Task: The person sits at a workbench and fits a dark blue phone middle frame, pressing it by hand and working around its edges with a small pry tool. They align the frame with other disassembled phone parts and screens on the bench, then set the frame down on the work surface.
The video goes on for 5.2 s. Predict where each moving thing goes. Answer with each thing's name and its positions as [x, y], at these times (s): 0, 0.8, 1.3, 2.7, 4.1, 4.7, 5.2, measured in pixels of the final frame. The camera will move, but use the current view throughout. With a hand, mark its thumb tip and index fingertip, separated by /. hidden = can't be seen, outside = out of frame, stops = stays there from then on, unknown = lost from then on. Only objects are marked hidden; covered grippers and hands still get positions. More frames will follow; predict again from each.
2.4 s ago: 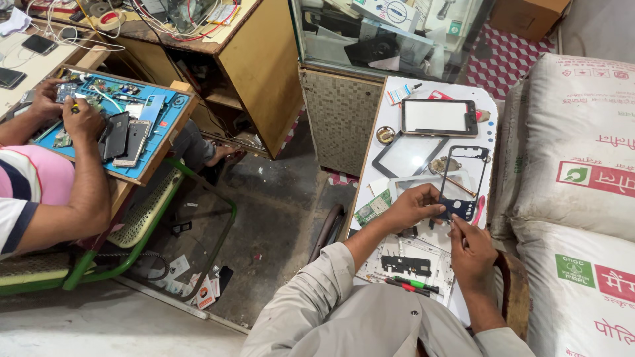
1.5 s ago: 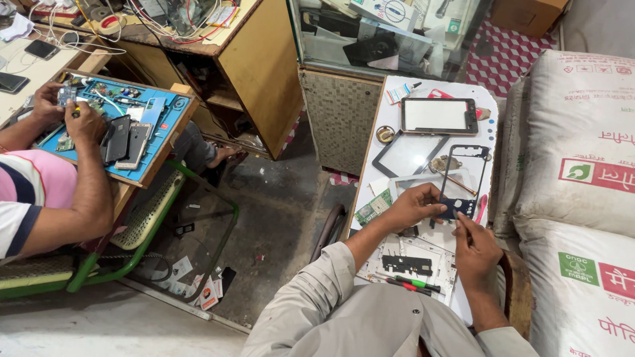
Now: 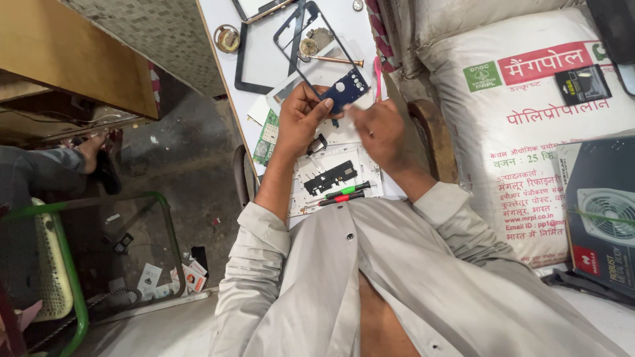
dark blue phone middle frame: [320, 58] [321, 64] [320, 64] [347, 49] [367, 65] [376, 86] [384, 91]
small thin pry tool: hidden hidden hidden [392, 118] [391, 122] [387, 121] [395, 135]
left hand: [329, 100]/[322, 102] [326, 104]/[318, 108] [326, 106]/[316, 108] [346, 88]/[340, 86] [327, 97]/[333, 97] [350, 119]/[346, 93] [351, 119]/[354, 98]
right hand: [356, 118]/[349, 110] [365, 114]/[362, 100] [372, 114]/[369, 98] [376, 112]/[374, 97] [381, 120]/[373, 103] [381, 125]/[381, 112] [377, 128]/[378, 116]

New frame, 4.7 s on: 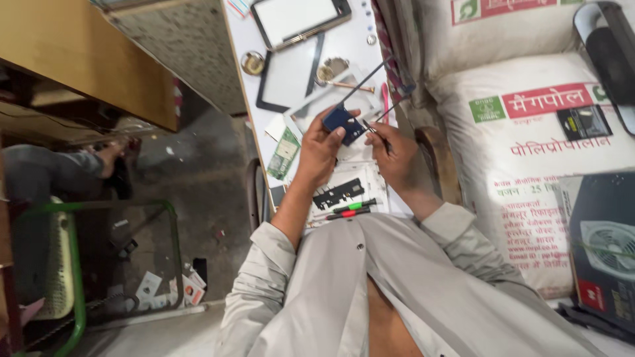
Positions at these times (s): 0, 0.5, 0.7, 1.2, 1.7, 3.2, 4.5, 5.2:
dark blue phone middle frame: [367, 102] [373, 107] [375, 109] [381, 119] [381, 125] [385, 125] [393, 112] [383, 116]
small thin pry tool: [376, 134] [381, 145] [375, 147] [387, 147] [385, 151] hidden hidden hidden
left hand: [342, 130]/[340, 108] [343, 130]/[347, 112] [345, 132]/[353, 119] [356, 143]/[361, 121] [357, 151]/[360, 130] [362, 154]/[366, 122] [365, 139]/[372, 117] [360, 140]/[367, 119]
right hand: [370, 137]/[371, 125] [366, 139]/[367, 127] [363, 140]/[360, 127] [375, 140]/[379, 132] [373, 140]/[375, 130] [370, 140]/[369, 130] [376, 132]/[373, 118] [386, 123]/[383, 106]

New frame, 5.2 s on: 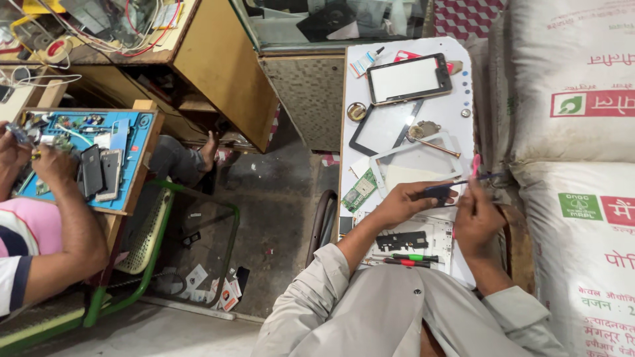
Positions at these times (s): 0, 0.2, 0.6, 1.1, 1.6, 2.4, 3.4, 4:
dark blue phone middle frame: [463, 185] [460, 188] [454, 191] [455, 202] [457, 199] stops
small thin pry tool: hidden [470, 203] [475, 207] [457, 215] [466, 212] [463, 214] [461, 213] hidden
left hand: [435, 201]/[446, 184] [434, 200]/[446, 186] [430, 205]/[441, 191] [430, 208]/[437, 197] [431, 207]/[440, 192] stops
right hand: [465, 192]/[467, 176] [465, 194]/[466, 180] [471, 199]/[475, 184] [448, 206]/[453, 202] [459, 200]/[460, 196] [453, 200]/[454, 200] [448, 200]/[450, 197] [446, 197]/[449, 196]

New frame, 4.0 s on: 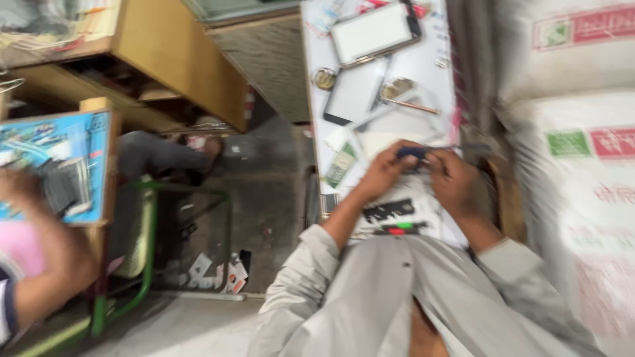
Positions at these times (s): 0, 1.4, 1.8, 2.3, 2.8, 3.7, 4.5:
right hand: [428, 157]/[431, 155] [425, 157]/[428, 149] [425, 155]/[422, 143] [425, 155]/[424, 143] [431, 152]/[435, 140] [430, 152]/[432, 140] [427, 154]/[429, 141]

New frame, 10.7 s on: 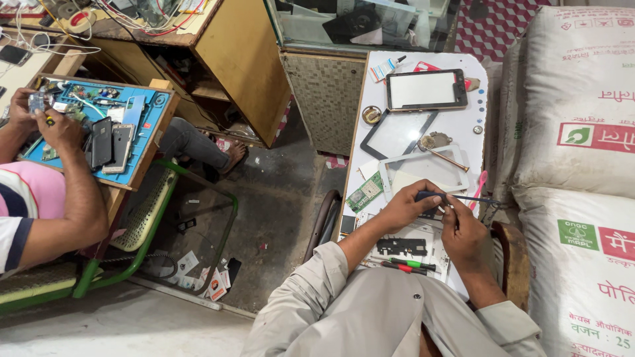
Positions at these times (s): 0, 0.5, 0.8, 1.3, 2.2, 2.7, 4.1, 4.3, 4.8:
right hand: [447, 207]/[450, 195] [451, 207]/[454, 196] [454, 206]/[458, 194] [452, 207]/[455, 195] [450, 207]/[453, 194] [452, 207]/[454, 195] [458, 205]/[462, 192] [451, 207]/[453, 195] [453, 205]/[456, 194]

